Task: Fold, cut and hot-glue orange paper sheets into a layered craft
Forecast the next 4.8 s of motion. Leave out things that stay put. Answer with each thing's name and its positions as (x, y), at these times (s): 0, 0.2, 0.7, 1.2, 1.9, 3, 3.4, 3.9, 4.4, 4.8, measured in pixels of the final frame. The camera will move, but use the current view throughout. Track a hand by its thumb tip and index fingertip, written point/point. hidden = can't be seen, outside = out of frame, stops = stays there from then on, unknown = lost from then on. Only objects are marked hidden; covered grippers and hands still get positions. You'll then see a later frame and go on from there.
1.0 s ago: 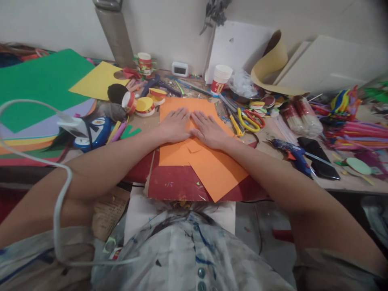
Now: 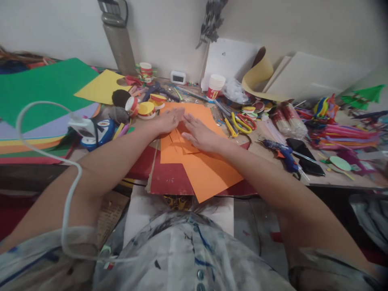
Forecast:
folded orange paper: (187, 136) (185, 135) (190, 133) (193, 132) (193, 136) (180, 132) (184, 134) (186, 116) (182, 119) (184, 122)
left hand: (181, 115)/(183, 111) (183, 117)/(184, 112) (185, 120)/(185, 113) (188, 122)/(186, 113) (190, 124)/(188, 116) (174, 98)/(177, 106) (181, 109)/(183, 112) (173, 92)/(177, 100) (180, 103)/(179, 114) (180, 104)/(181, 116)
right hand: (178, 136)/(179, 119) (172, 141)/(174, 124) (178, 177)/(174, 147) (202, 143)/(195, 122) (202, 155)/(201, 137) (183, 155)/(185, 141) (197, 149)/(195, 136) (206, 118)/(205, 121) (188, 132)/(187, 130) (195, 126)/(192, 128)

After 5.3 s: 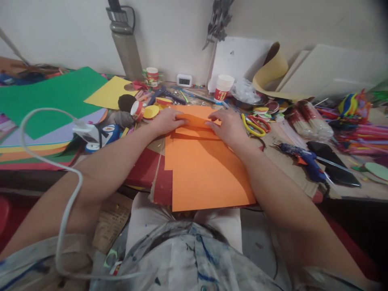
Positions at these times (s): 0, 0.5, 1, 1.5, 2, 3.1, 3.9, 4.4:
folded orange paper: (196, 124) (200, 124) (201, 123) (202, 122) (202, 121) (203, 121) (207, 123) (206, 123)
blue hot glue gun: (301, 156) (301, 156) (302, 156) (302, 156) (323, 93) (236, 99) (247, 93) (243, 97)
left hand: (187, 122)/(188, 123) (192, 124)/(189, 128) (189, 120)/(183, 126) (189, 119)/(184, 124) (188, 118)/(188, 117) (201, 134)/(198, 130) (201, 136)/(200, 133) (198, 128)/(197, 131)
right hand: (208, 122)/(208, 121) (215, 125)/(217, 118) (255, 112)/(258, 98) (303, 170)/(313, 172) (299, 126)/(322, 111) (224, 112)/(229, 100) (236, 101)/(236, 95) (230, 107)/(235, 105)

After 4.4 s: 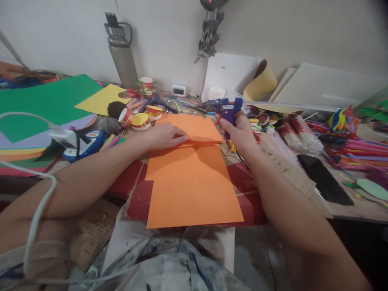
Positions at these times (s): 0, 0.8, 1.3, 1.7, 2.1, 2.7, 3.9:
folded orange paper: (195, 133) (196, 132) (192, 130) (188, 129) stops
blue hot glue gun: (227, 109) (229, 107) (221, 113) (218, 122) (222, 122) (221, 122) (211, 125)
left hand: (186, 138)/(187, 140) (183, 143)/(185, 137) (177, 127)/(176, 125) (173, 124)/(175, 120) (172, 126)/(175, 116) (183, 129)/(179, 128) (180, 125)/(179, 125)
right hand: (216, 118)/(222, 117) (219, 116)/(220, 113) (213, 126)/(214, 109) (220, 132)/(222, 124) (220, 131)/(226, 123) (219, 131)/(223, 124) (212, 135)/(214, 125)

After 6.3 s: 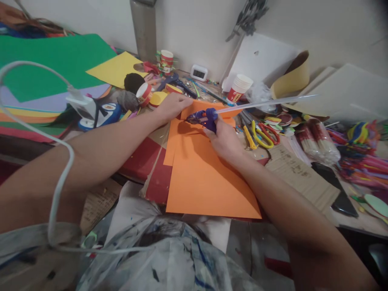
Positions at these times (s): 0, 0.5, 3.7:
blue hot glue gun: (204, 118) (205, 117) (227, 116)
right hand: (205, 130)/(207, 117) (205, 129)/(203, 118) (229, 128)/(228, 122)

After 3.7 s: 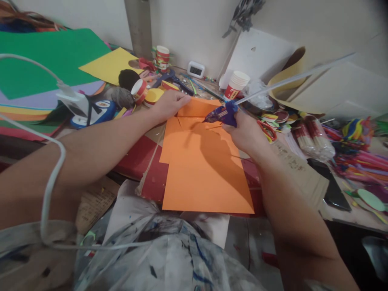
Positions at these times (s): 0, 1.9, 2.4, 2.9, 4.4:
blue hot glue gun: (224, 113) (241, 107) (238, 108) stops
left hand: (189, 98)/(181, 107) (187, 101)/(186, 103) (191, 110)/(190, 107) (189, 106)/(186, 105) (189, 107)/(187, 104)
right hand: (225, 125)/(225, 119) (242, 117)/(242, 116) (238, 119)/(241, 117) (240, 118)/(243, 116) (236, 121)/(236, 120)

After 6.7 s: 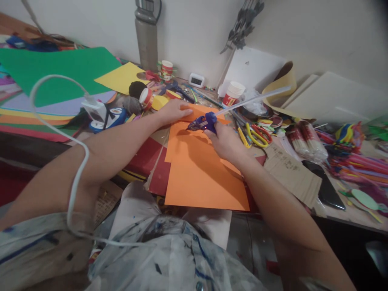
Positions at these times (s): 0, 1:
folded orange paper: (196, 119) (189, 120)
blue hot glue gun: (204, 123) (194, 119)
left hand: (192, 111)/(185, 115) (194, 107)/(194, 114)
right hand: (208, 130)/(208, 128) (197, 126)/(197, 126)

